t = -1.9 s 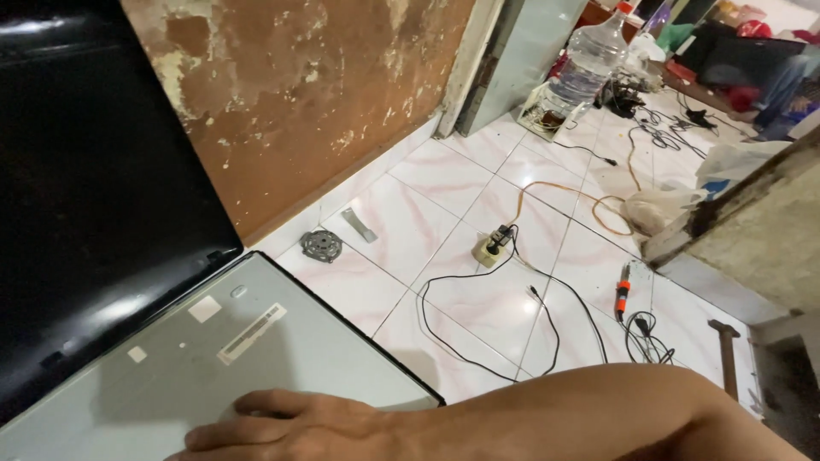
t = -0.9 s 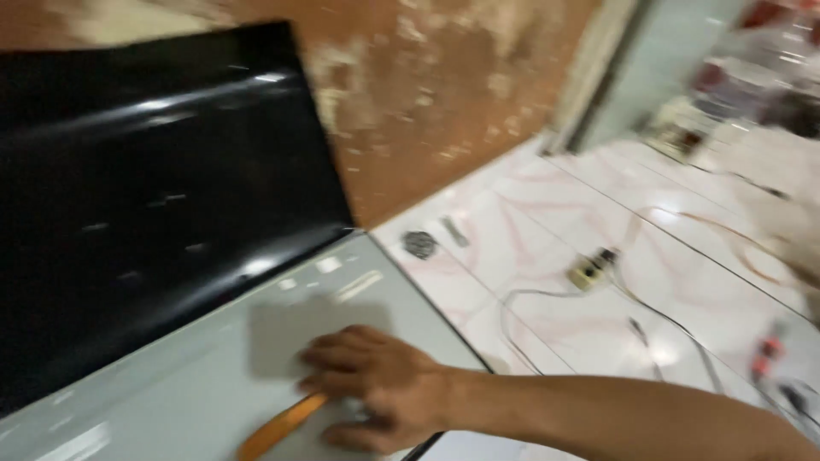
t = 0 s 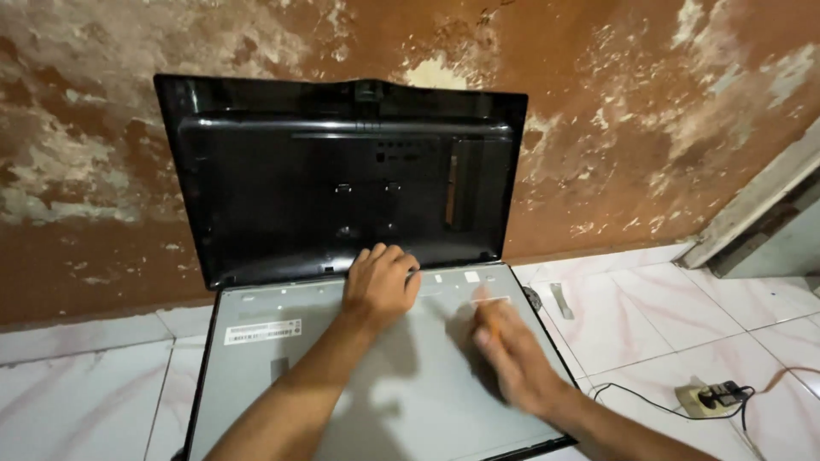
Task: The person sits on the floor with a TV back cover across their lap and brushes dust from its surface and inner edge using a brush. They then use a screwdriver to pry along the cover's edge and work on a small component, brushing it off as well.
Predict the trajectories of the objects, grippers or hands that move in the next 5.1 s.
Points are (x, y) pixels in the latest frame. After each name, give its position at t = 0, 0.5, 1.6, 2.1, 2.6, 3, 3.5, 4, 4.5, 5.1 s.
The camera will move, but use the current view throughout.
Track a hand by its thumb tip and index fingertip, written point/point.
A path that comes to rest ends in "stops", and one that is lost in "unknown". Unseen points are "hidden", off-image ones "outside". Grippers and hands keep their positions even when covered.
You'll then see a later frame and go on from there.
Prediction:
orange-handled paintbrush: (491, 325) (461, 262) (425, 281) (427, 286) (441, 276) (446, 275) (430, 260) (434, 273) (434, 265) (432, 274)
left hand: (417, 273)/(413, 268) (407, 270)/(401, 271) (406, 268)/(397, 273) (410, 268)/(397, 275) (405, 272)/(397, 277) (401, 273)/(395, 276) (395, 275)/(399, 265) (398, 280)/(391, 284) stops
right hand: (481, 338)/(468, 321) (441, 268)/(434, 254) (416, 287)/(426, 291) (422, 298)/(425, 287) (428, 282)/(433, 281) (431, 281)/(428, 267) (411, 272)/(419, 266) (415, 286)/(425, 292) (418, 271)/(420, 271) (415, 283)/(418, 286)

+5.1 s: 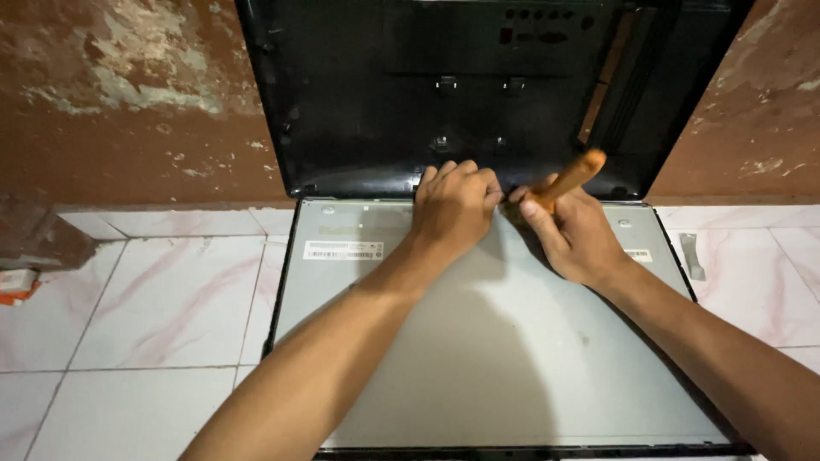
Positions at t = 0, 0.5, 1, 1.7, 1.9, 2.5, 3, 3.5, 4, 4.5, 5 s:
orange-handled paintbrush: (546, 196) (552, 185) (560, 182) (552, 195) (552, 194) (541, 210) (531, 190) (540, 199) (539, 195) (550, 232) (579, 199)
right hand: (521, 205)/(523, 209) (526, 196)/(532, 198) (533, 197)/(541, 207) (526, 205)/(523, 203) (528, 203)/(523, 201) (518, 212)/(510, 208) (526, 195)/(519, 178) (527, 204)/(518, 197) (530, 193)/(523, 183) (530, 233)/(511, 213) (557, 204)/(553, 187)

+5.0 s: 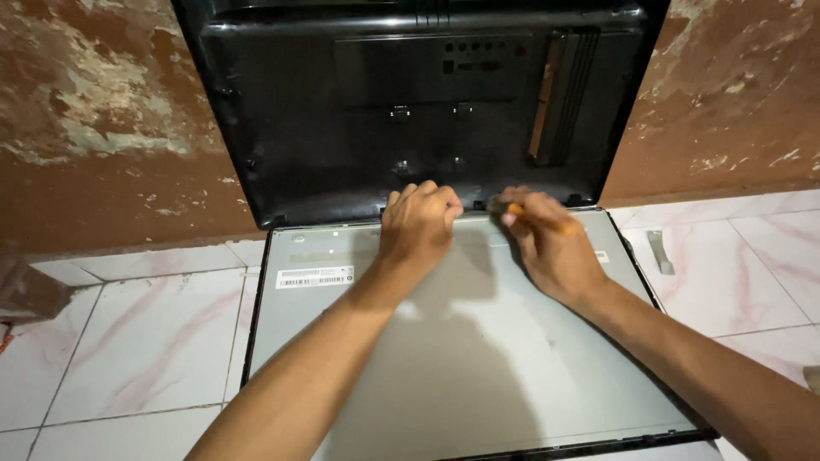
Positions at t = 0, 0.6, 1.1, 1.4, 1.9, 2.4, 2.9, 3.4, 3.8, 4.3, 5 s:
orange-handled paintbrush: (525, 214) (505, 217) (484, 256) (495, 268) (508, 246) (542, 246) (559, 289) (587, 237) (573, 305) (486, 317) (635, 210)
right hand: (506, 220)/(502, 204) (496, 222)/(486, 206) (469, 249)/(460, 234) (492, 272)/(472, 241) (504, 260)/(495, 260) (528, 256)/(521, 259) (553, 297)/(546, 263) (577, 250)/(569, 234) (564, 344)/(541, 333) (465, 315)/(453, 306) (599, 224)/(603, 221)

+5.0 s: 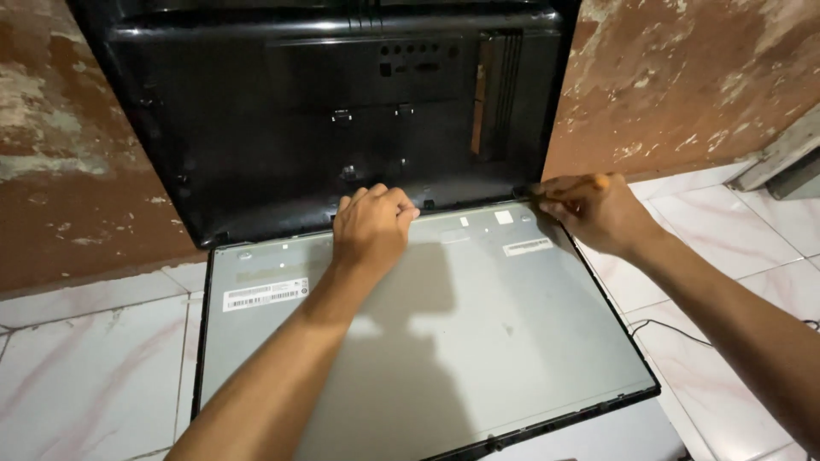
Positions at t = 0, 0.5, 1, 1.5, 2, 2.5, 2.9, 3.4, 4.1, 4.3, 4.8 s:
orange-handled paintbrush: (568, 195) (615, 291) (605, 379) (585, 371) (533, 378) (421, 419) (555, 356) (482, 372) (472, 408) (502, 385) (475, 363)
right hand: (537, 211)/(541, 207) (605, 329)/(610, 339) (611, 427)/(581, 423) (589, 419)/(568, 416) (528, 421)/(508, 417) (406, 457)/(377, 456) (558, 390)/(539, 389) (466, 407)/(447, 406) (457, 447)/(422, 441) (506, 418)/(490, 422) (469, 403)/(449, 391)

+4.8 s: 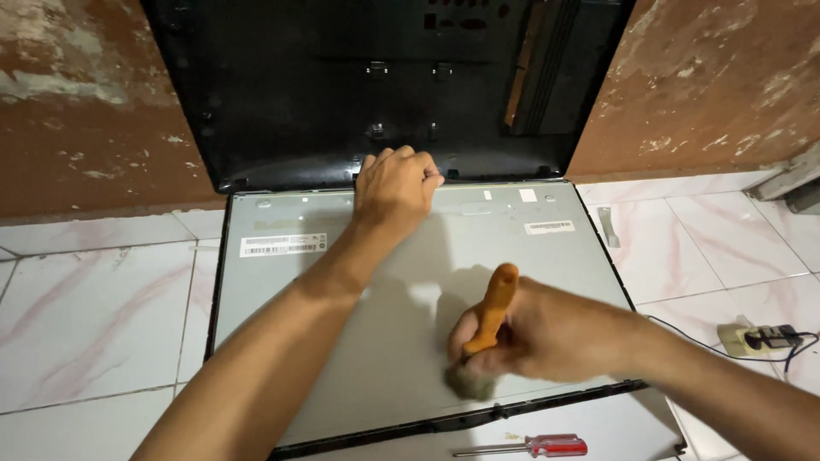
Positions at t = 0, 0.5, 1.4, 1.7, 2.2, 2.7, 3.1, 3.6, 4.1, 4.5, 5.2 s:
orange-handled paintbrush: (486, 336) (486, 231) (508, 259) stops
red-handled screwdriver: (529, 447) (529, 447) (529, 447) (547, 373) (575, 260) (600, 158) (612, 160) (589, 178) (581, 199) (595, 208) (609, 205)
right hand: (483, 373)/(463, 359) (463, 234)/(447, 225) (520, 256)/(479, 233) (547, 412)/(536, 420) (587, 306)/(601, 316) (592, 166)/(581, 164) (595, 159)/(604, 173) (581, 186)/(577, 180) (560, 209)/(574, 198) (558, 210)/(579, 210) (560, 215)/(576, 212)

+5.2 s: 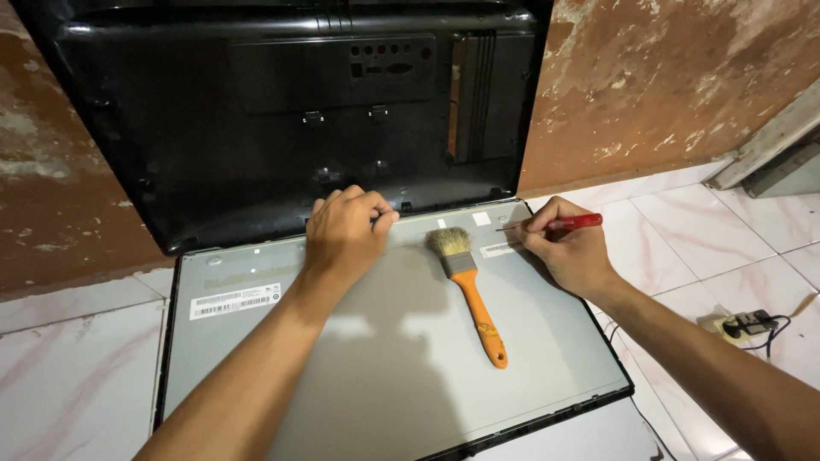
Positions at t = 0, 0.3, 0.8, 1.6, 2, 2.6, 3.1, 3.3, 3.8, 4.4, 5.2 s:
red-handled screwdriver: (550, 224) (549, 225) (547, 226) (545, 228) (543, 230) (540, 230) (556, 221) (554, 221) (549, 230) (546, 240) (544, 240)
right hand: (512, 237)/(525, 233) (512, 237)/(524, 232) (511, 236)/(525, 233) (505, 240)/(521, 236) (506, 240)/(523, 237) (502, 239)/(518, 236) (528, 226)/(540, 225) (521, 225)/(536, 224) (514, 230)/(530, 229) (506, 244)/(523, 241) (511, 241)/(522, 240)

